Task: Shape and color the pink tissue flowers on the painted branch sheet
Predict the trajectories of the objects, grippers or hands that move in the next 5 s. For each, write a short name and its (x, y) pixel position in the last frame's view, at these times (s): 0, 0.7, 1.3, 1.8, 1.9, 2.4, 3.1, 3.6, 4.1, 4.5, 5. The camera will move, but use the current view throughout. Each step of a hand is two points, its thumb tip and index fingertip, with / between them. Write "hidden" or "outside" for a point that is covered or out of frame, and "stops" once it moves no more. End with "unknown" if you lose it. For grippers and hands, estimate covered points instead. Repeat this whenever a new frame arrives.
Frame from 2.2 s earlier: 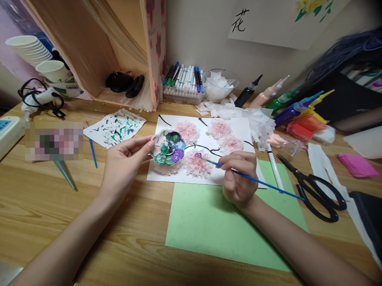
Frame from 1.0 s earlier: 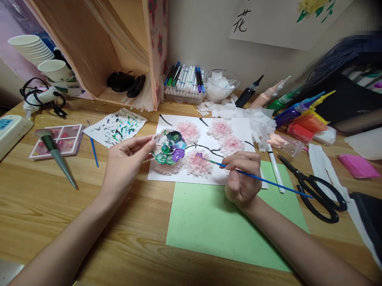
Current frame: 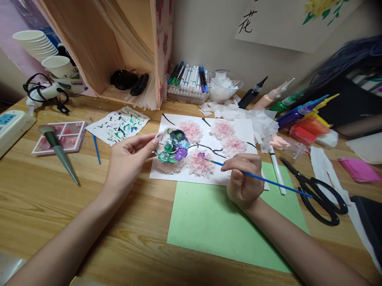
long blue paintbrush: (259, 178) (260, 179) (254, 194) (243, 194) (250, 196) (273, 178) (271, 180) (266, 174) (264, 165) (269, 168) (271, 170)
right hand: (234, 171)/(224, 169) (234, 171)/(223, 169) (233, 184)/(218, 178) (226, 184)/(211, 181) (231, 186)/(215, 181) (248, 170)/(235, 171) (244, 171)/(232, 171) (243, 167)/(231, 169) (245, 162)/(232, 164) (250, 164)/(235, 167) (250, 165)/(234, 168)

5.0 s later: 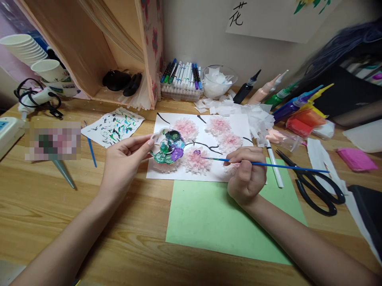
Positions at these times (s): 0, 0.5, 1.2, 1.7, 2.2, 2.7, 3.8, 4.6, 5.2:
flower-shaped paint palette: (168, 147) (168, 146) (168, 148) (178, 140) (168, 129) (147, 136) (150, 135) (153, 127) (143, 124)
long blue paintbrush: (264, 164) (262, 163) (266, 180) (268, 187) (248, 196) (247, 202) (167, 141) (267, 187) (272, 186)
left hand: (157, 140)/(153, 135) (156, 139)/(153, 135) (155, 140)/(154, 135) (168, 131)/(164, 126) (167, 116)/(165, 114) (146, 127)/(148, 126) (143, 131)/(147, 130) (145, 122)/(151, 120) (120, 114)/(147, 114)
right hand: (243, 160)/(229, 164) (242, 160)/(228, 164) (245, 168)/(232, 168) (248, 177)/(236, 179) (233, 185)/(218, 181) (231, 191)/(217, 187) (158, 143)/(154, 144) (249, 177)/(234, 174) (254, 176)/(237, 173)

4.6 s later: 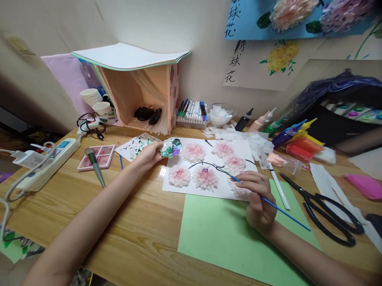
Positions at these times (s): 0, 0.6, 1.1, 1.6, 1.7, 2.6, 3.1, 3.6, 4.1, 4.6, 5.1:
flower-shaped paint palette: (171, 148) (163, 145) (169, 147) (174, 151) (175, 151) (177, 153) (177, 153) (177, 152) (176, 153) (176, 152) hidden
long blue paintbrush: (264, 199) (269, 198) (264, 194) (258, 187) (255, 187) (250, 188) (249, 186) (249, 184) (251, 186) (249, 185) (254, 187)
left hand: (165, 144)/(170, 142) (149, 138)/(167, 138) (148, 137)/(170, 140) (152, 136)/(175, 139) (153, 136)/(176, 139) stops
right hand: (250, 191)/(237, 187) (254, 190)/(239, 187) (250, 188)/(236, 183) (240, 184)/(232, 179) (238, 185)/(229, 180) (236, 186)/(226, 182) (236, 185)/(225, 180) (236, 183)/(226, 178) (237, 185)/(227, 180) (236, 183)/(226, 179) (240, 184)/(229, 181)

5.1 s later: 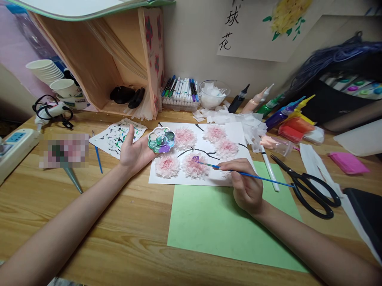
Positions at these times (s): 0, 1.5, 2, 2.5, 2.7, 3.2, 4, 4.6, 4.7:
long blue paintbrush: (248, 175) (238, 175) (241, 175) (214, 157) (190, 146) (188, 140) (216, 130) (209, 137) (209, 137)
right hand: (232, 172)/(221, 170) (224, 173)/(214, 168) (227, 173)/(216, 169) (200, 157)/(188, 154) (181, 147)/(171, 149) (178, 144)/(170, 148) (205, 137)/(201, 144) (200, 144)/(196, 150) (200, 145)/(196, 151)

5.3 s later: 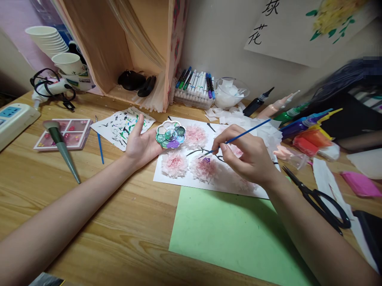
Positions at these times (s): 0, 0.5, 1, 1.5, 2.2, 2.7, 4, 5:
long blue paintbrush: (234, 139) (233, 141) (235, 139) (235, 141) (234, 141) (239, 140) (237, 142) (242, 139)

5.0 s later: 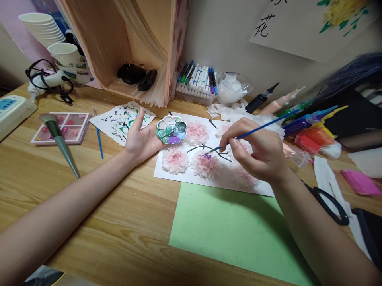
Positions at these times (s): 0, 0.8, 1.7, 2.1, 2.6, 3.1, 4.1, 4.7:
long blue paintbrush: (246, 134) (238, 130) (239, 129) (238, 129) (239, 134) (219, 139) (244, 134) (244, 135)
right hand: (229, 141)/(222, 148) (223, 136)/(219, 144) (224, 136)/(219, 145) (224, 135)/(219, 144) (221, 137)/(209, 135) (210, 143)/(198, 140) (230, 134)/(222, 149) (229, 136)/(222, 150)

